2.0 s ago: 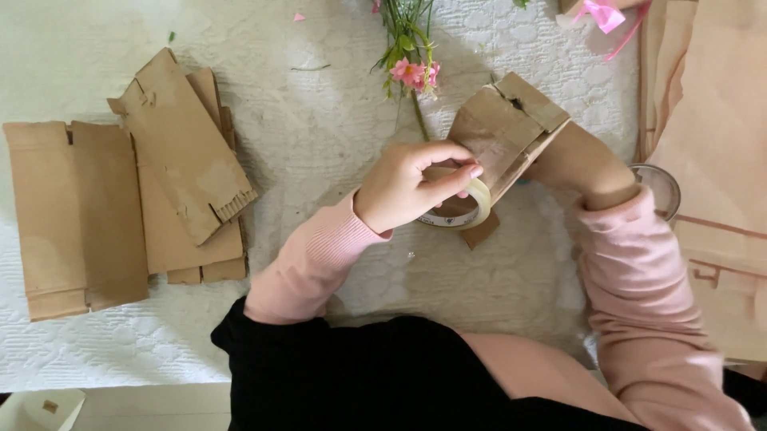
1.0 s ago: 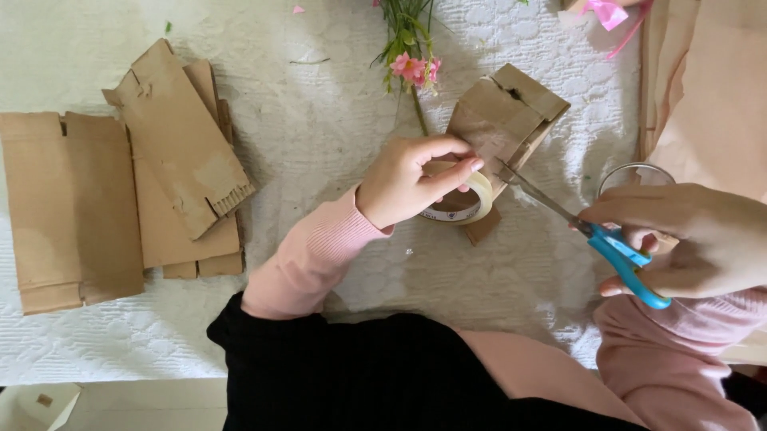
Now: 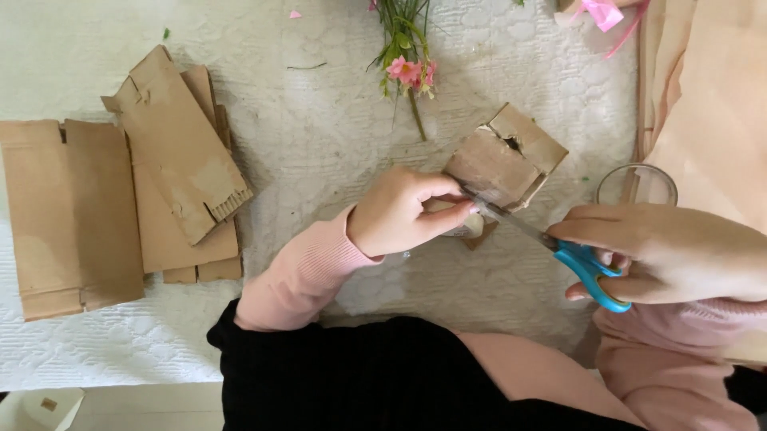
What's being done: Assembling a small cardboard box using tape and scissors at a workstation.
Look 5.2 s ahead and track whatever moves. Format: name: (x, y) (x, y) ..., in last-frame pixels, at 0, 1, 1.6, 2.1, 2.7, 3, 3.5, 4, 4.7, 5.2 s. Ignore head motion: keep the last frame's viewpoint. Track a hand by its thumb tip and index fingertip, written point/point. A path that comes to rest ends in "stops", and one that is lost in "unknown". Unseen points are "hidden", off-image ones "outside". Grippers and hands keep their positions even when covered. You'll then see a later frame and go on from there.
small cardboard box: (503, 163) (466, 184) (466, 184) (466, 184) (466, 187) (471, 184) (481, 196) (481, 197) (499, 185) (481, 187)
roll of clear tape: (453, 215) hidden (359, 155) (359, 148) (366, 149) (367, 149) (366, 151) (367, 150) (399, 144) (437, 136)
blue-handled scissors: (556, 245) (542, 279) (567, 134) (497, 125) stops
left hand: (470, 207)/(462, 207) (424, 211)/(417, 214) (382, 119)/(384, 128) (370, 99)/(370, 106) (384, 104)/(377, 105) (384, 103)/(378, 103) (384, 106)/(377, 102) (384, 107)/(377, 102) (410, 138)/(408, 135) (425, 186)/(435, 150)
right hand: (585, 293)/(549, 247) (579, 308)/(534, 271) (565, 178)/(575, 103) (518, 158)/(516, 128) (456, 228)/(490, 211) (451, 224)/(514, 176) (462, 227)/(504, 196) (469, 233)/(529, 209) (502, 232)/(556, 156) (470, 244)/(520, 130)

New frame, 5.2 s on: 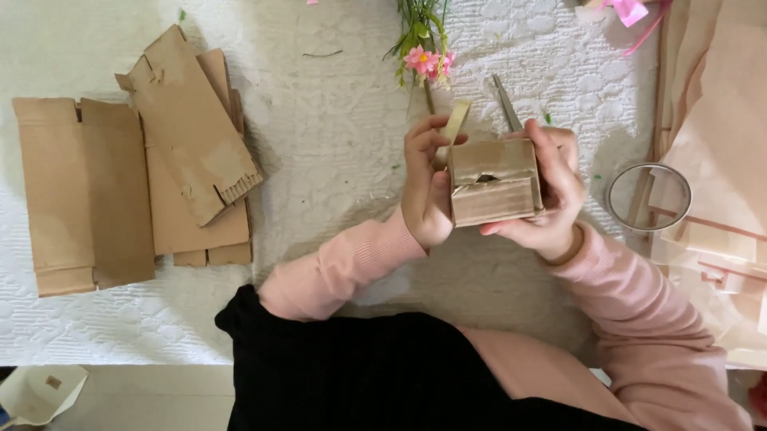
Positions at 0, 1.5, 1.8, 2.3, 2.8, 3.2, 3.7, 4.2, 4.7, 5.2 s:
small cardboard box: (494, 182) (495, 192) (496, 193) (495, 191) (495, 189) (498, 193) (497, 200) (496, 212) stops
roll of clear tape: (453, 129) (461, 142) (461, 143) (459, 143) (460, 142) (463, 143) (470, 144) (467, 152) stops
left hand: (440, 178)/(450, 144) (449, 188)/(448, 159) (449, 188)/(447, 160) (450, 187)/(447, 157) (450, 187)/(448, 158) (451, 189)/(449, 159) (452, 192)/(451, 160) (479, 189)/(456, 164) (470, 187)/(451, 164) (468, 187)/(451, 166)
right hand: (482, 238)/(537, 125) (489, 242)/(524, 187) (489, 240)/(530, 195) (488, 239)/(513, 177) (484, 237)/(516, 157) (485, 245)/(511, 154) (481, 248)/(506, 158) (474, 253)/(505, 193) (476, 251)/(510, 213) (478, 252)/(508, 223)

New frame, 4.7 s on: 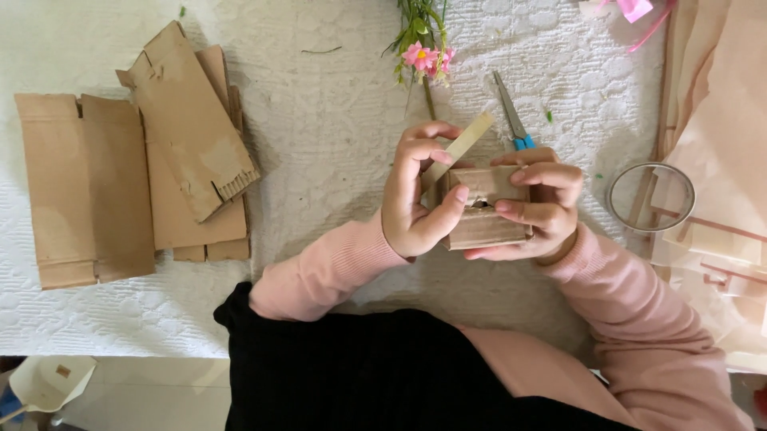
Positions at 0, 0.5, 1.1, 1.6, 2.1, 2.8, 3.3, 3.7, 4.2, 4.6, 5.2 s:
right hand: (468, 248)/(502, 210) (470, 248)/(500, 219) (468, 248)/(499, 205) (509, 243)/(489, 211) (504, 240)/(494, 227) (475, 238)/(496, 224) (476, 244)/(501, 214) (468, 242)/(489, 194) (464, 245)/(493, 169) (463, 240)/(496, 169) (464, 239)/(500, 163)

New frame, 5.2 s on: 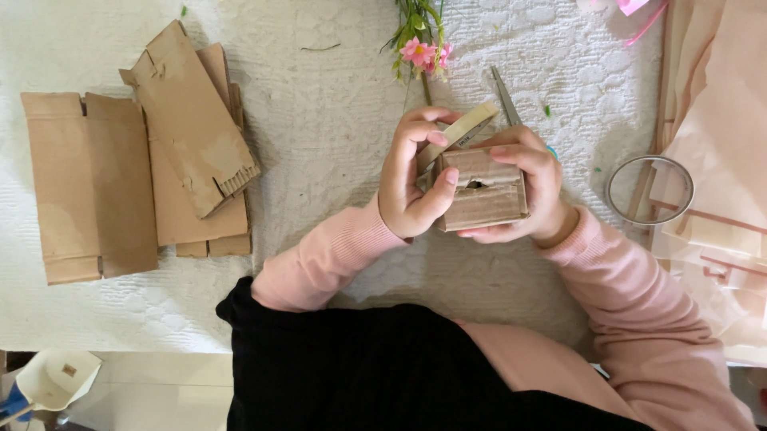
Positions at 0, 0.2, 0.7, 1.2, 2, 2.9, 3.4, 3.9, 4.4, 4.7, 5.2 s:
small cardboard box: (481, 188) (480, 186) (478, 184) (468, 200) stops
roll of clear tape: (455, 136) (455, 135) (452, 135) (436, 150) (414, 141) (407, 112) (404, 105) (425, 141) (387, 129) (374, 129) (398, 157)
left hand: (452, 167)/(441, 146) (452, 164)/(439, 143) (452, 163)/(437, 138) (449, 160)/(433, 144) (435, 148)/(443, 127) (437, 164)/(456, 136) (437, 152)/(453, 123) (424, 145)/(440, 116) (415, 157)/(433, 118) (403, 142)/(412, 115) (408, 187)/(415, 163)
right hand: (463, 231)/(497, 154) (464, 229)/(519, 144) (489, 249)/(507, 151) (491, 243)/(491, 190) (462, 123)/(473, 130) (482, 110)/(490, 112) (481, 125)/(489, 126) (523, 98)/(525, 102) (509, 100)/(510, 107) (511, 106)/(514, 114) (525, 105)/(528, 112)

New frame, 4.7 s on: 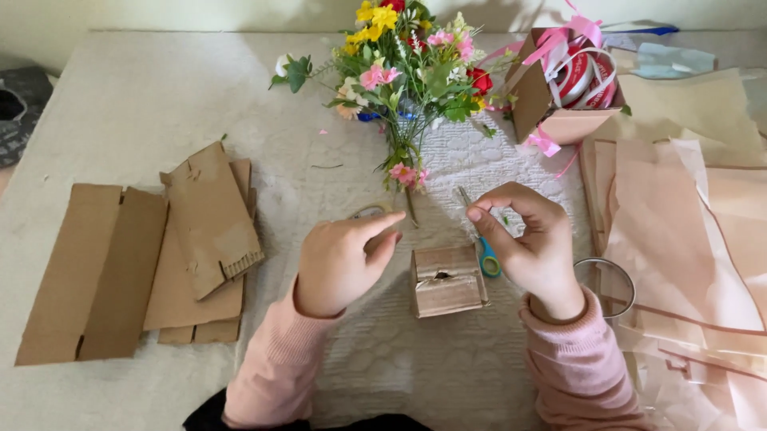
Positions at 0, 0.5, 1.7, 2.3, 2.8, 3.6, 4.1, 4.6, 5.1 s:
roll of clear tape: (367, 225) (385, 246) (375, 261) (368, 269) (379, 275) (368, 275) (344, 314) (370, 307) (368, 320)
left hand: (389, 237)/(397, 216) (393, 270)/(399, 252) (389, 264)/(394, 252) (393, 271)/(391, 253) (411, 331)/(402, 257) (394, 299)/(389, 256) (365, 305)/(372, 296) (384, 304)/(395, 290) (386, 297)/(397, 300)
right hand: (470, 211)/(473, 216) (479, 208)/(482, 214) (475, 211)/(478, 216) (467, 208)/(468, 208) (475, 219)/(472, 219) (461, 223)/(469, 222) (423, 231)/(431, 234) (437, 220)/(441, 225) (442, 223)/(448, 223)

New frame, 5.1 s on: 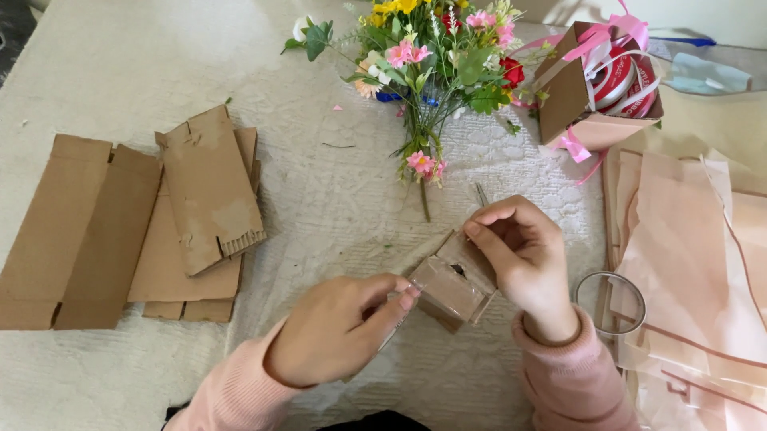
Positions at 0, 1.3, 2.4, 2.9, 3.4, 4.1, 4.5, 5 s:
small cardboard box: (453, 283) (465, 275) (472, 275) (457, 260) (475, 252) (495, 246) (503, 238) (504, 242)
roll of clear tape: (383, 321) (396, 327) (403, 311) (400, 298) (398, 285) (433, 294) (445, 290) (447, 296)
blue-handled scissors: (484, 199) (484, 199) (484, 199) (484, 199) (484, 199) (485, 196) (607, 228) (567, 338)
left hand: (407, 299)/(415, 301) (423, 296)/(437, 302) (434, 299)/(438, 300) (408, 241)/(405, 240) (428, 248)/(431, 263) (446, 250)/(466, 258) (450, 252)/(474, 256) (460, 261)/(467, 263)
right hand: (472, 224)/(480, 225) (465, 227)/(461, 219) (470, 325)/(461, 226) (453, 313)/(458, 210) (473, 309)/(482, 213) (507, 260)/(520, 244) (598, 274)/(613, 231) (597, 395)/(564, 333)

